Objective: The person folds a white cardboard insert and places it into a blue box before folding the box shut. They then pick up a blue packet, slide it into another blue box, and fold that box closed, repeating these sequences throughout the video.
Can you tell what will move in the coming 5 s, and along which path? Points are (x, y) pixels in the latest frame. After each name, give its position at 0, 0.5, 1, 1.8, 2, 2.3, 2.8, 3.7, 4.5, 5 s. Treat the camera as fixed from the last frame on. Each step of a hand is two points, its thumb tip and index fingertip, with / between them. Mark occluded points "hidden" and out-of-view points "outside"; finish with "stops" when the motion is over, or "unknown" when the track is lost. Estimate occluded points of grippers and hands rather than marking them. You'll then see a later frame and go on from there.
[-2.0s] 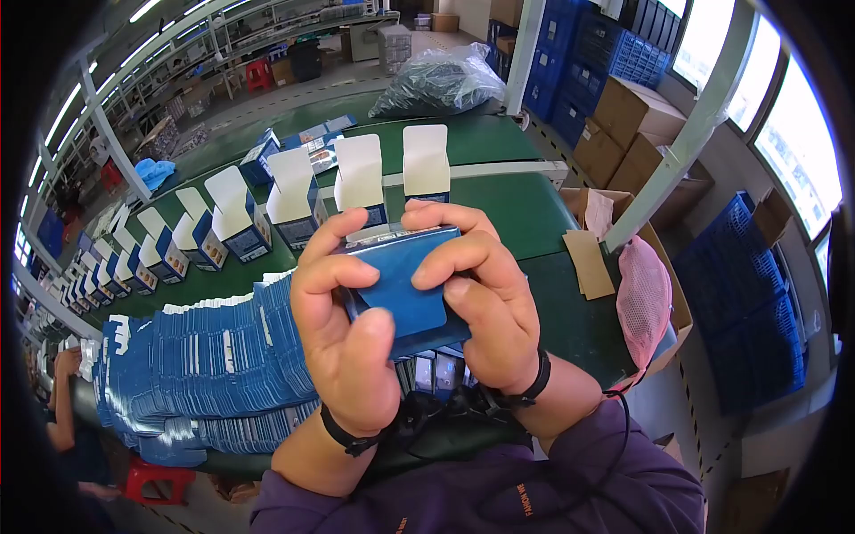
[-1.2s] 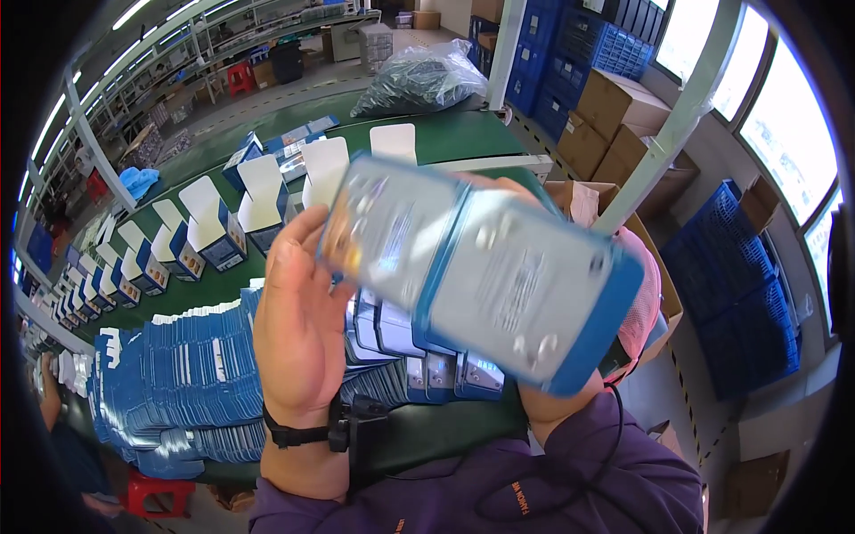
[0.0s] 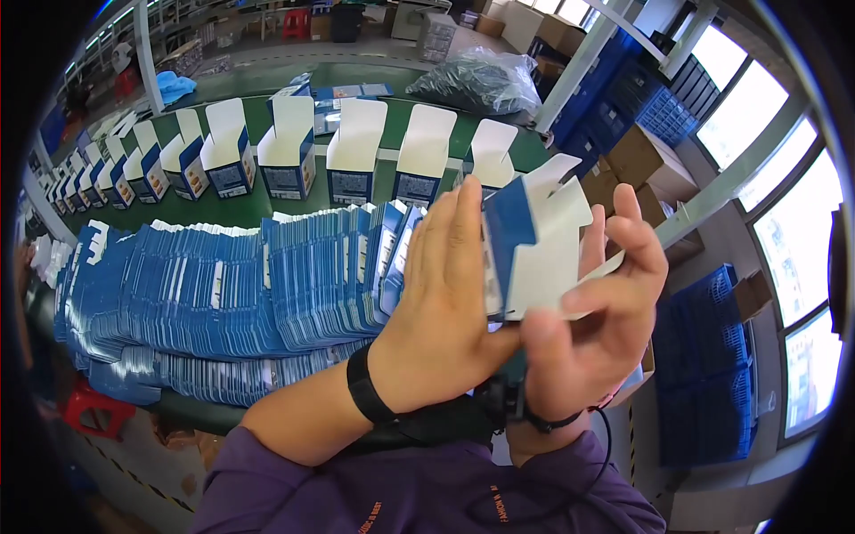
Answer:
blue printed carton: (532, 247) (548, 199) (530, 245) (468, 249) (595, 226) (523, 172) (498, 166) stops
blue printed carton: hidden hidden hidden hidden hidden (539, 298) (528, 297) (489, 244) (476, 265) (579, 227)
left hand: (515, 294)/(481, 191) (491, 299)/(430, 151) (460, 261)/(430, 184) (400, 196)/(424, 136) (411, 179)/(434, 161) (416, 204)/(411, 156) (405, 188)/(425, 138) (560, 298)/(514, 182) (511, 271)/(528, 252) (544, 308)/(549, 209)
right hand: (551, 270)/(597, 240) (529, 331)/(552, 167) (534, 273)/(555, 197) (542, 260)/(542, 190) (554, 223)/(549, 185) (533, 180)/(535, 186) (501, 255)/(513, 257) (612, 270)/(598, 189) (564, 271)/(563, 264) (625, 244)/(624, 184)

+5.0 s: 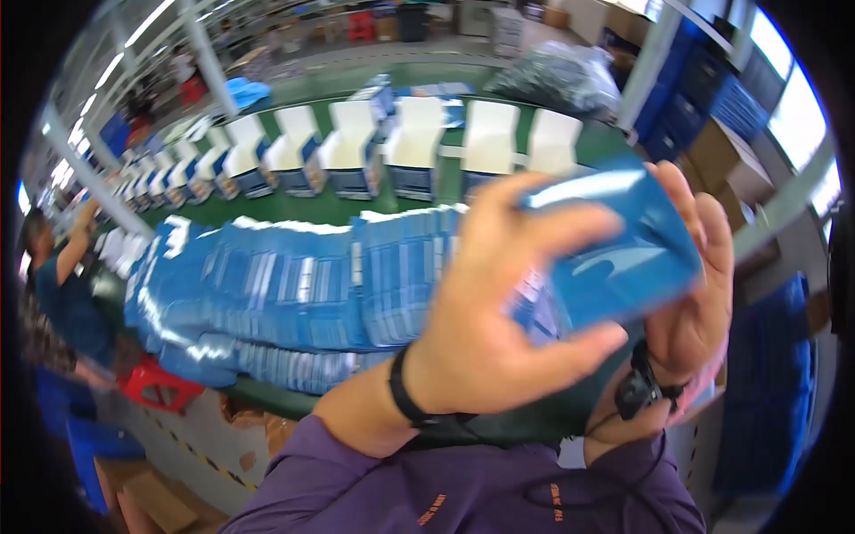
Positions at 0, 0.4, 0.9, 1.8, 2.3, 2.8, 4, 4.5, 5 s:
blue printed carton: (615, 247) (668, 255) (642, 276) stops
white cardboard insert with cutouts: hidden (710, 267) (668, 287) (606, 392) (548, 397) (543, 441) (573, 357) (572, 328) (566, 324)
left hand: (587, 340)/(594, 214) (584, 245)/(573, 200) (471, 381)/(491, 257) (571, 391)/(576, 361) (504, 379)/(511, 362) (512, 420)/(524, 404) (123, 316)/(125, 303) (127, 278)/(133, 290) (137, 266)/(135, 274)
right hand: (693, 259)/(692, 178) (678, 276)/(673, 282) (671, 298)/(691, 293) (617, 369)/(640, 357) (556, 401)/(541, 380) (537, 464)/(514, 449) (637, 366)/(611, 329) (618, 339)/(590, 304) (613, 332)/(590, 299)

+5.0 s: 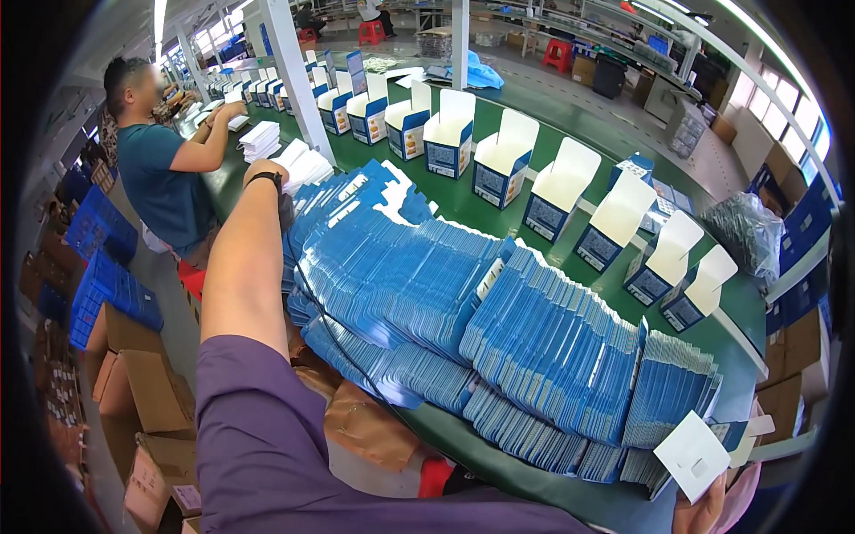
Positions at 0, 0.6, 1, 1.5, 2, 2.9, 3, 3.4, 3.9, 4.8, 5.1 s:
blue printed carton: (739, 438) (739, 438) (739, 438) (739, 438) (739, 438) (739, 438) (739, 438) (739, 438) (739, 438) (704, 489) (706, 490)
white cardboard insert with cutouts: (692, 455) (688, 454) (690, 454) (679, 485) (697, 473) (726, 482) (722, 481) (711, 501) (724, 505) (714, 507) (697, 503)
plain white cardboard insert: hidden (246, 145) (511, 469) (659, 515) (673, 513) (706, 498) (697, 507) (697, 514) (711, 516) hidden hidden
left hand: (277, 175)/(268, 181) (224, 137)/(227, 141) (497, 472)/(457, 447) (689, 469)/(699, 439) (717, 502)/(716, 449) outside/(729, 475) outside/(710, 497) outside/(725, 493) outside/(746, 472) (663, 516)/(699, 468) (661, 517)/(700, 470)
right hand: (723, 474)/(714, 445) (721, 475)/(718, 441) (707, 501)/(714, 464) (682, 507)/(680, 490) (687, 498)/(676, 482) (724, 506)/(714, 455) (727, 505)/(715, 456) (721, 507)/(715, 464) (729, 520)/(733, 482) (688, 529)/(731, 497) (679, 528)/(706, 493)

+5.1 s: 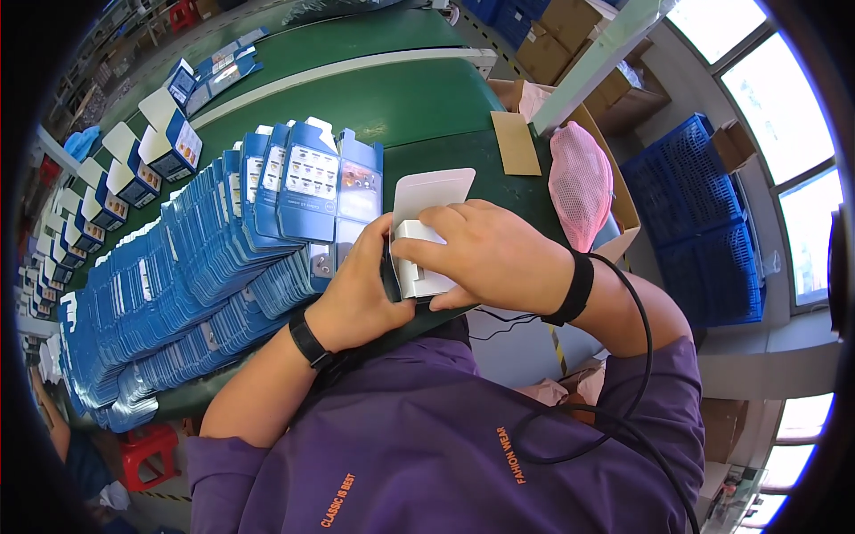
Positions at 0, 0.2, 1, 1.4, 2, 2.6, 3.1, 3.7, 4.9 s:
blue printed carton: (422, 234) (422, 234) (431, 232) (444, 224) (422, 203) (356, 61) (245, 93) stops
white cardboard insert with cutouts: (421, 260) (423, 258) (430, 258) (433, 252) (420, 238) hidden hidden hidden hidden
blue printed carton: hidden hidden hidden hidden hidden (380, 193) (380, 193) (398, 168) (176, 160)
left hand: (410, 304)/(397, 218) (415, 302)/(400, 216) (424, 296)/(406, 211) (432, 290)/(413, 206) (416, 280)/(389, 183) (309, 317)/(292, 255) (325, 278)/(322, 222) (367, 250)/(336, 190) (259, 195)/(228, 108)
right hand: (446, 301)/(406, 245) (445, 302)/(411, 240) (453, 297)/(455, 276) (443, 304)/(445, 285) (463, 284)/(479, 184) (359, 95)/(374, 57) (382, 118)/(390, 103) (410, 124)/(415, 116) (303, 235)/(345, 64)

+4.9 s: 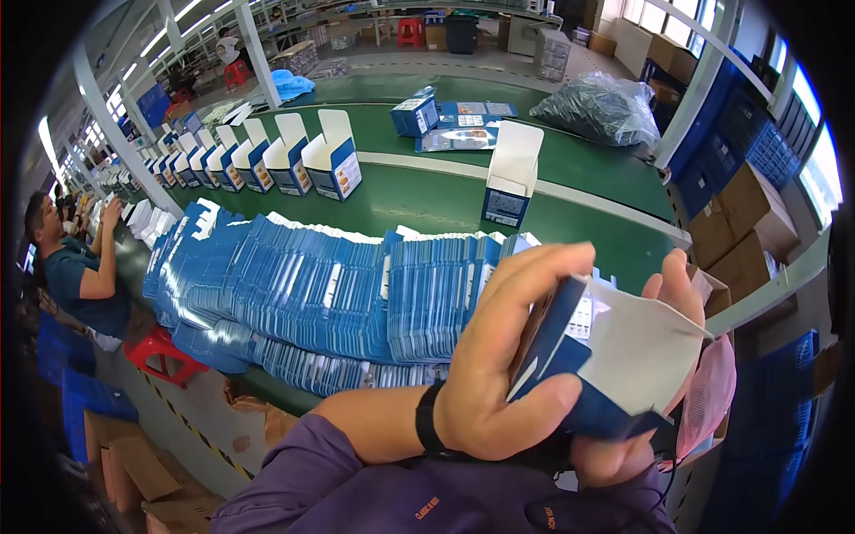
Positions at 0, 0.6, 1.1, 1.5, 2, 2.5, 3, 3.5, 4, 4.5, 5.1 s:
blue printed carton: (608, 354) (559, 403) (610, 337) (622, 367) (615, 362) (615, 221) (565, 191) stops
blue printed carton: hidden hidden hidden hidden hidden hidden (629, 351) (653, 293) (652, 333) (595, 347) (573, 340)
left hand: (584, 384)/(564, 241) (560, 410)/(591, 373) (564, 345)/(589, 334) (576, 379)/(628, 314) (597, 389)/(649, 329) (483, 301)/(509, 281) (467, 384)/(484, 341) (625, 360)/(600, 259) (633, 386)/(652, 273) (608, 395)/(630, 307) (585, 340)/(598, 352)
right hand: (604, 442)/(686, 281) (649, 395)/(641, 347) (596, 352)/(627, 324) (603, 363)/(653, 305) (623, 363)/(663, 301) (628, 244)/(620, 225) (588, 241)/(598, 243) (648, 340)/(682, 341) (696, 384)/(724, 268) (672, 352)/(690, 264) (614, 341)/(634, 348)

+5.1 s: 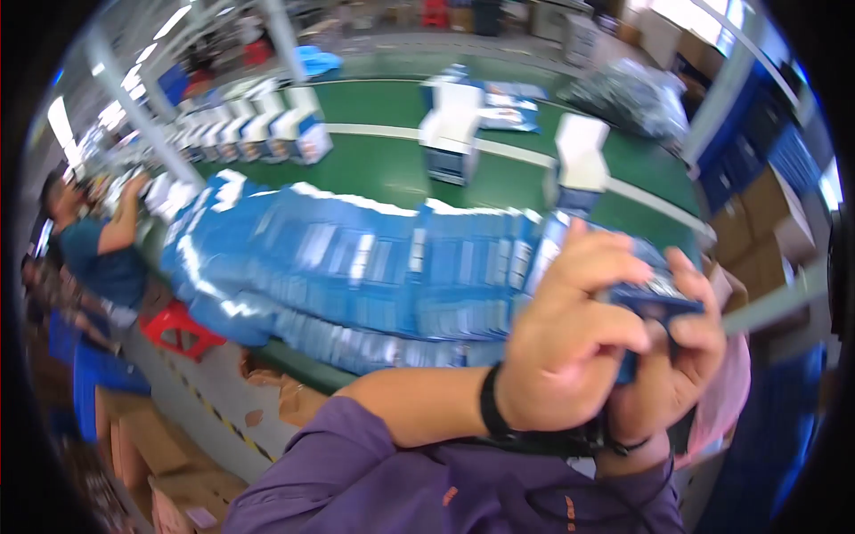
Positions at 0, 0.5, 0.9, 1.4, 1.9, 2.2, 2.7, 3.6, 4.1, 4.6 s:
blue printed carton: (644, 304) (604, 319) (639, 180) (601, 170) stops
blue printed carton: hidden hidden (684, 342) (636, 331) (688, 363) (689, 317) (661, 331) (629, 326) (660, 197) (696, 220)
left hand: (618, 322)/(634, 334) (555, 241)/(562, 194) (557, 278)/(523, 155) (591, 280)/(581, 182) (656, 377)/(679, 272) (667, 356)/(669, 227) (636, 347)/(657, 261) (589, 224)/(595, 205) (587, 256)/(555, 159) (634, 311)/(629, 224)
right hand: (646, 325)/(668, 333) (683, 328)/(700, 239) (643, 197)/(645, 203) (619, 288)/(633, 286) (712, 371)/(733, 317) (703, 358)/(720, 253) (724, 332)/(712, 264) (649, 319)/(649, 262) (641, 212)/(643, 224) (618, 278)/(632, 273)

